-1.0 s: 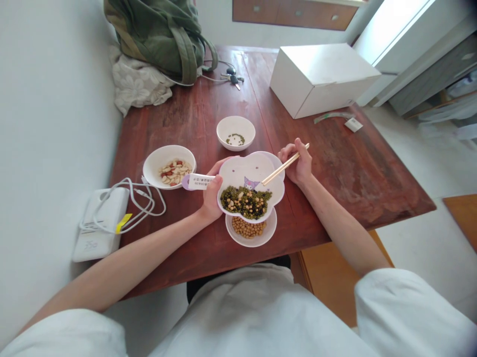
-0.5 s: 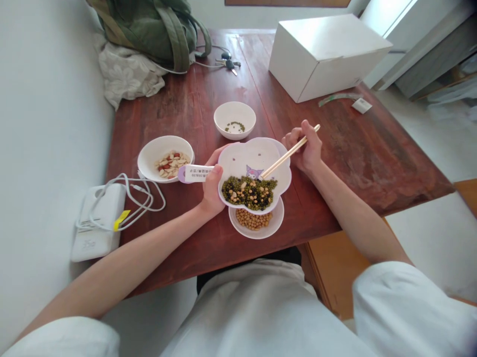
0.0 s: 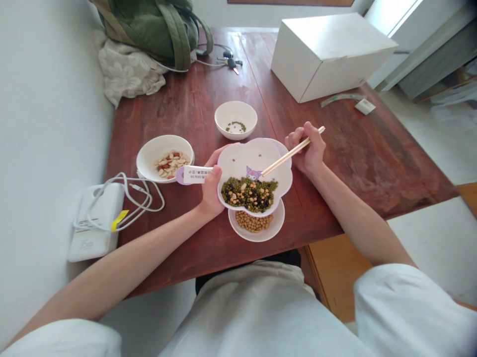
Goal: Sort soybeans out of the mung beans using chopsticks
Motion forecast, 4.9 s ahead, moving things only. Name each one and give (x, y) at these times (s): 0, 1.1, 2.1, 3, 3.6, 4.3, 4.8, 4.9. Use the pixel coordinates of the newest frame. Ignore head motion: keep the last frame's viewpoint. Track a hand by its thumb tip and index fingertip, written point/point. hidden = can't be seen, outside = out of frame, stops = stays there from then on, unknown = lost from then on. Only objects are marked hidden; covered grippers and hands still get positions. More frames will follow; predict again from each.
pair of wooden chopsticks: (292, 152) (298, 141) (306, 163) (303, 165) (303, 166) (315, 170) (325, 155) (314, 155)
right hand: (311, 117)/(302, 148) (331, 103)/(302, 132) (325, 141)/(299, 169) (310, 146)/(295, 175) (313, 146)/(296, 176) (321, 171)/(297, 187) (302, 169)/(296, 195) (309, 152)/(295, 192)

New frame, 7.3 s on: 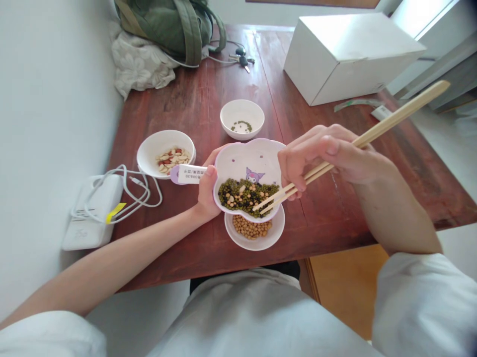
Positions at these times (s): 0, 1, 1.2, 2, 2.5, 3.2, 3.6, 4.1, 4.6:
pair of wooden chopsticks: (347, 152) (315, 159) (315, 160) (317, 163) (340, 151) (335, 157) (322, 157) (318, 158) (318, 161)
right hand: (319, 143)/(311, 192) (281, 149)/(278, 193) (282, 148)/(279, 193) (292, 162)/(284, 198) (315, 148)/(302, 194) (295, 170)/(300, 203) (282, 162)/(283, 195) (275, 168)/(277, 197) (273, 174)/(273, 199)

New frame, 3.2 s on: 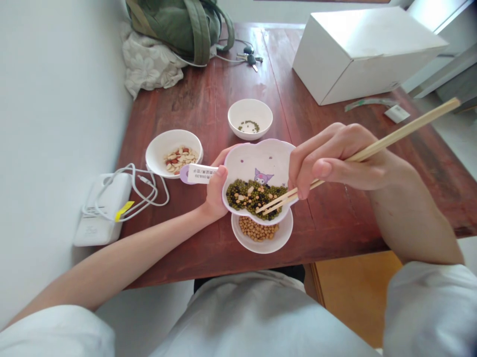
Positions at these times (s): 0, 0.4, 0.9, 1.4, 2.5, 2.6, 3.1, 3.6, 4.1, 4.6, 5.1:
pair of wooden chopsticks: (355, 160) (339, 159) (334, 161) (334, 163) (345, 159) (346, 160) (347, 169) (344, 164) stops
right hand: (311, 173)/(312, 207) (296, 164)/(294, 199) (287, 170)/(287, 200) (285, 176)/(283, 201) (288, 183)/(295, 201) (286, 181)/(296, 201) (289, 183)/(296, 206) (288, 185)/(296, 206) (286, 183)/(293, 208) stops

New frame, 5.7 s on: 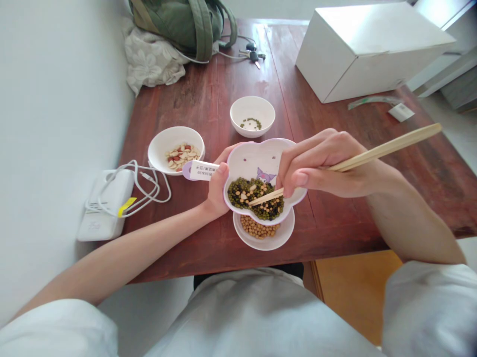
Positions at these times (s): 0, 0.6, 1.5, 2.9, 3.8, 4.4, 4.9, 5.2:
pair of wooden chopsticks: (344, 167) (344, 161) (339, 158) (350, 157) (343, 161) (362, 155) stops
right hand: (293, 184)/(292, 200) (290, 179)/(294, 200) (284, 177)/(292, 198) (309, 167)/(309, 195) (290, 184)/(292, 201) (316, 169)/(314, 198) (311, 181)/(312, 197) (311, 181)/(311, 198)

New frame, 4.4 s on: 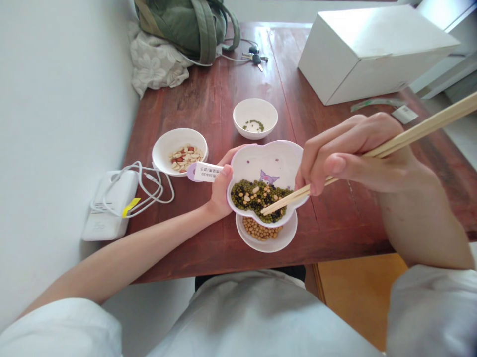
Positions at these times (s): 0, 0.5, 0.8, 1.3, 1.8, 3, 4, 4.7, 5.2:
pair of wooden chopsticks: (367, 159) (372, 155) (369, 156) (340, 168) (342, 169) (332, 172) (339, 173) (342, 177) (339, 178)
right hand: (321, 172)/(318, 200) (316, 183)/(315, 200) (316, 184)/(315, 200) (328, 153)/(315, 185) (357, 141)/(326, 178) (345, 145)/(318, 180) (336, 157)/(316, 185) (340, 164)/(317, 195) (341, 163)/(318, 196)

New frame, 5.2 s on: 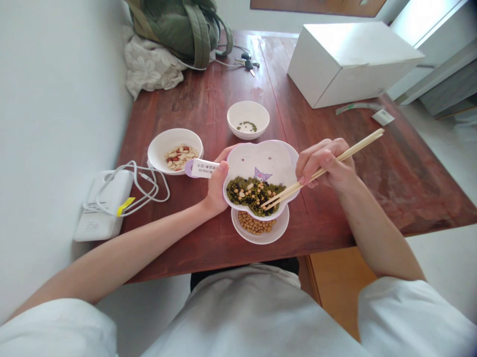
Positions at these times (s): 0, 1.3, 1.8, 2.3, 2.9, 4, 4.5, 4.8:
right hand: (323, 156)/(306, 188) (320, 168)/(299, 195) (322, 163)/(303, 193) (319, 171)/(303, 195) (328, 172)/(303, 195) (314, 178)/(301, 195) (315, 181)/(300, 195) (316, 188)/(299, 197)

